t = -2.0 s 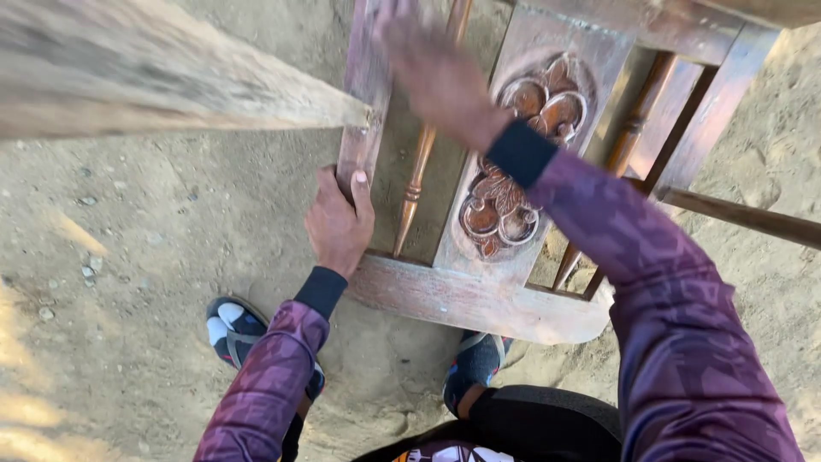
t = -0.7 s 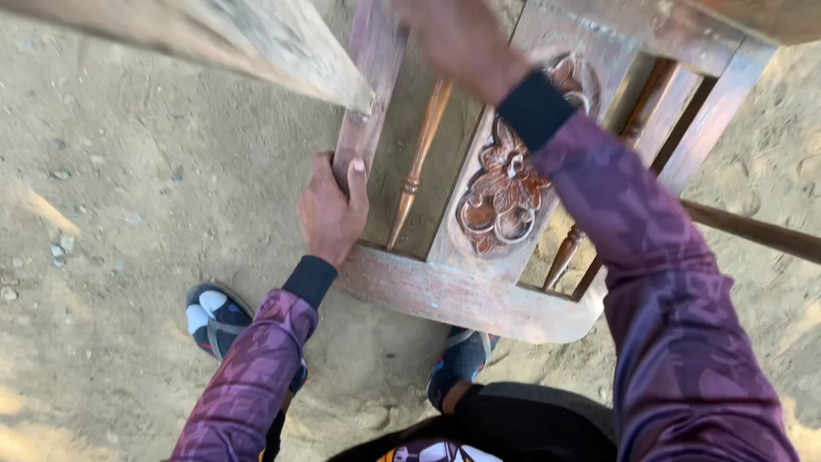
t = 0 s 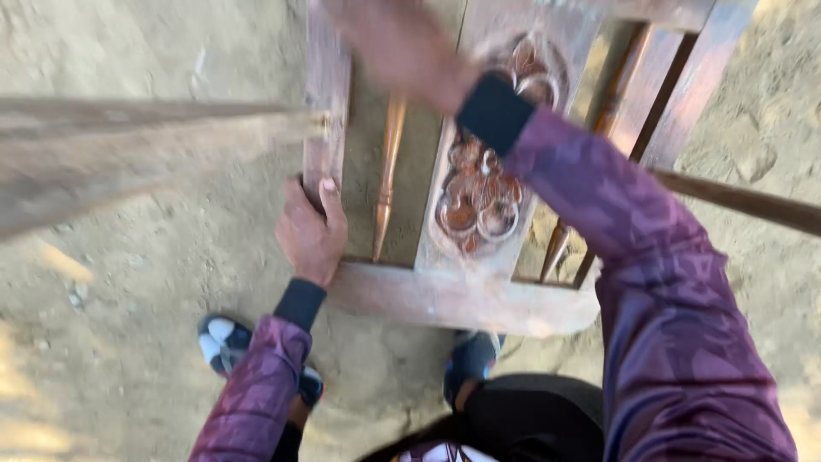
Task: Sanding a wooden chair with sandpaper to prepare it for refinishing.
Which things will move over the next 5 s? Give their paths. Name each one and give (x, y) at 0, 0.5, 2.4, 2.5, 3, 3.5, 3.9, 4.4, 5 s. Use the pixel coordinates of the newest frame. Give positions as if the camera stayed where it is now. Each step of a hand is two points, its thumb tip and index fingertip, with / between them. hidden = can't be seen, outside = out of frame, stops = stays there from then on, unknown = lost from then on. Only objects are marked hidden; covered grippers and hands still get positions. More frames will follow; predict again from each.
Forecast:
folded piece of sandpaper: (330, 32) outside (335, 70) (333, 55) outside outside outside outside (340, 41)
right hand: (363, 55)/(326, 26) outside (334, 94)/(299, 62) (345, 100)/(302, 66) (356, 15)/outside (359, 19)/outside (337, 20)/outside (362, 11)/outside (342, 64)/(315, 26)

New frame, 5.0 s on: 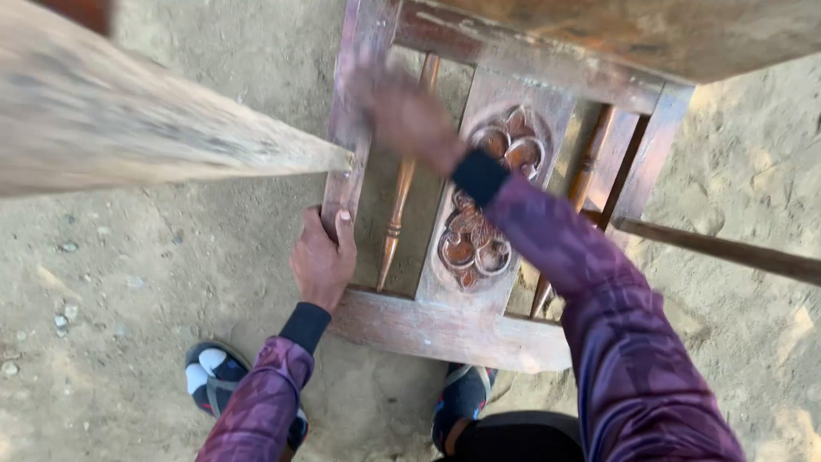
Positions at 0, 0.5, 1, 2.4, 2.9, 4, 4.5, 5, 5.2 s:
folded piece of sandpaper: (366, 87) (367, 29) (360, 22) (368, 61) (365, 80) (361, 100) (398, 68) (450, 24) (553, 135)
right hand: (366, 106)/(346, 74) (359, 70)/(347, 25) (360, 57)/(345, 20) (373, 91)/(356, 58) (374, 87)/(370, 74) (384, 119)/(358, 94) (396, 87)/(388, 74) (451, 56)/(438, 18) (560, 136)/(540, 151)

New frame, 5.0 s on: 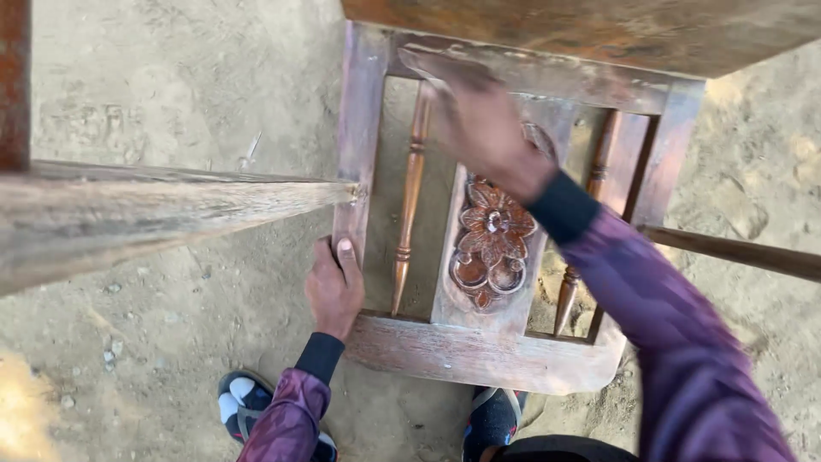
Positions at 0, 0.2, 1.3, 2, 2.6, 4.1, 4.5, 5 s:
folded piece of sandpaper: (430, 64) (545, 157) (607, 364) (621, 337) (602, 372) (626, 347) (623, 368) (635, 340)
left hand: (344, 245)/(339, 244) (351, 241)/(340, 241) (553, 280)/(557, 252) (510, 188)/(493, 158) unknown
right hand: (435, 93)/(418, 61) (551, 158)/(533, 174) (578, 372)/(607, 350) (591, 354)/(614, 330) (586, 379)/(603, 354) (599, 364)/(621, 339) (603, 379)/(621, 353) (608, 356)/(630, 334)

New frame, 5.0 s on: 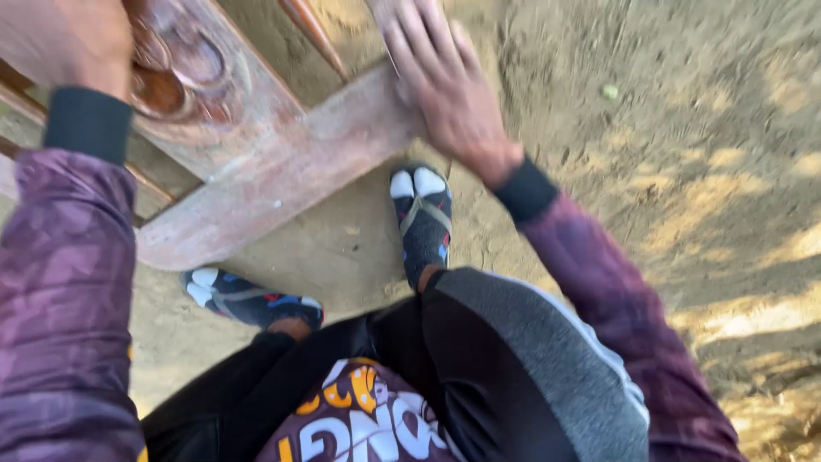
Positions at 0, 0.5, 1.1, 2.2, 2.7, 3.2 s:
folded piece of sandpaper: (405, 35) (401, 53) (428, 92) (437, 102) (405, 47) (400, 49)
left hand: outside (77, 2)/(85, 5) outside outside unknown
right hand: (393, 86)/(389, 32) (388, 71)/(381, 19) (412, 124)/(409, 75) (430, 153)/(424, 101) (393, 88)/(385, 32) (375, 66)/(371, 8)

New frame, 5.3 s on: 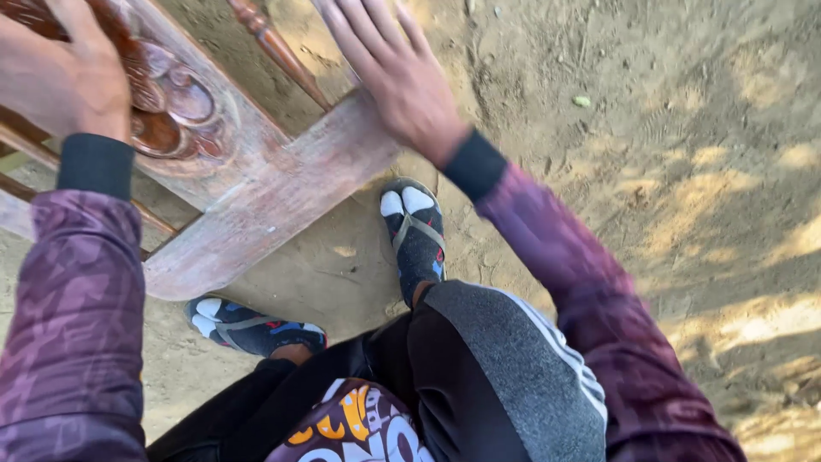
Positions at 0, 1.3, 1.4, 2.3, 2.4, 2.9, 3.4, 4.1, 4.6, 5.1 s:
folded piece of sandpaper: (351, 23) outside (367, 52) (359, 43) outside outside outside outside stops
left hand: outside outside outside outside outside (62, 4)/outside outside (144, 88)/(38, 73) (146, 87)/(54, 72) (149, 85)/(58, 71)
right hand: (344, 75)/(328, 8) (318, 23)/outside (366, 108)/(350, 51) (366, 104)/(342, 41) (347, 60)/outside (310, 42)/outside (307, 7)/outside outside outside outside

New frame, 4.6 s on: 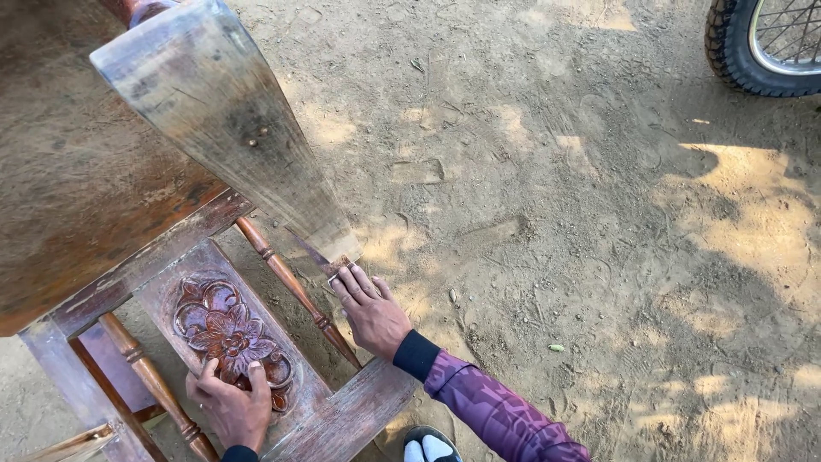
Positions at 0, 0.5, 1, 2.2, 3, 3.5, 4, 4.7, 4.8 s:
folded piece of sandpaper: (345, 280) (346, 279) (348, 278) (374, 305) (352, 279) (342, 272) (355, 283) (350, 283) (342, 273)
left hand: (254, 367)/(214, 363) (256, 366)/(215, 362) (256, 365)/(217, 363) (260, 358)/(229, 348) (260, 362)/(227, 350) (257, 365)/(229, 355) (257, 363)/(226, 356) (259, 362)/(231, 351) (256, 361)/(228, 350)
right hand: (344, 313)/(334, 280) (345, 313)/(335, 278) (346, 310)/(337, 275) (379, 329)/(360, 304) (354, 301)/(340, 278) (345, 301)/(332, 273) (366, 311)/(346, 283) (353, 308)/(340, 285) (343, 297)/(331, 272)

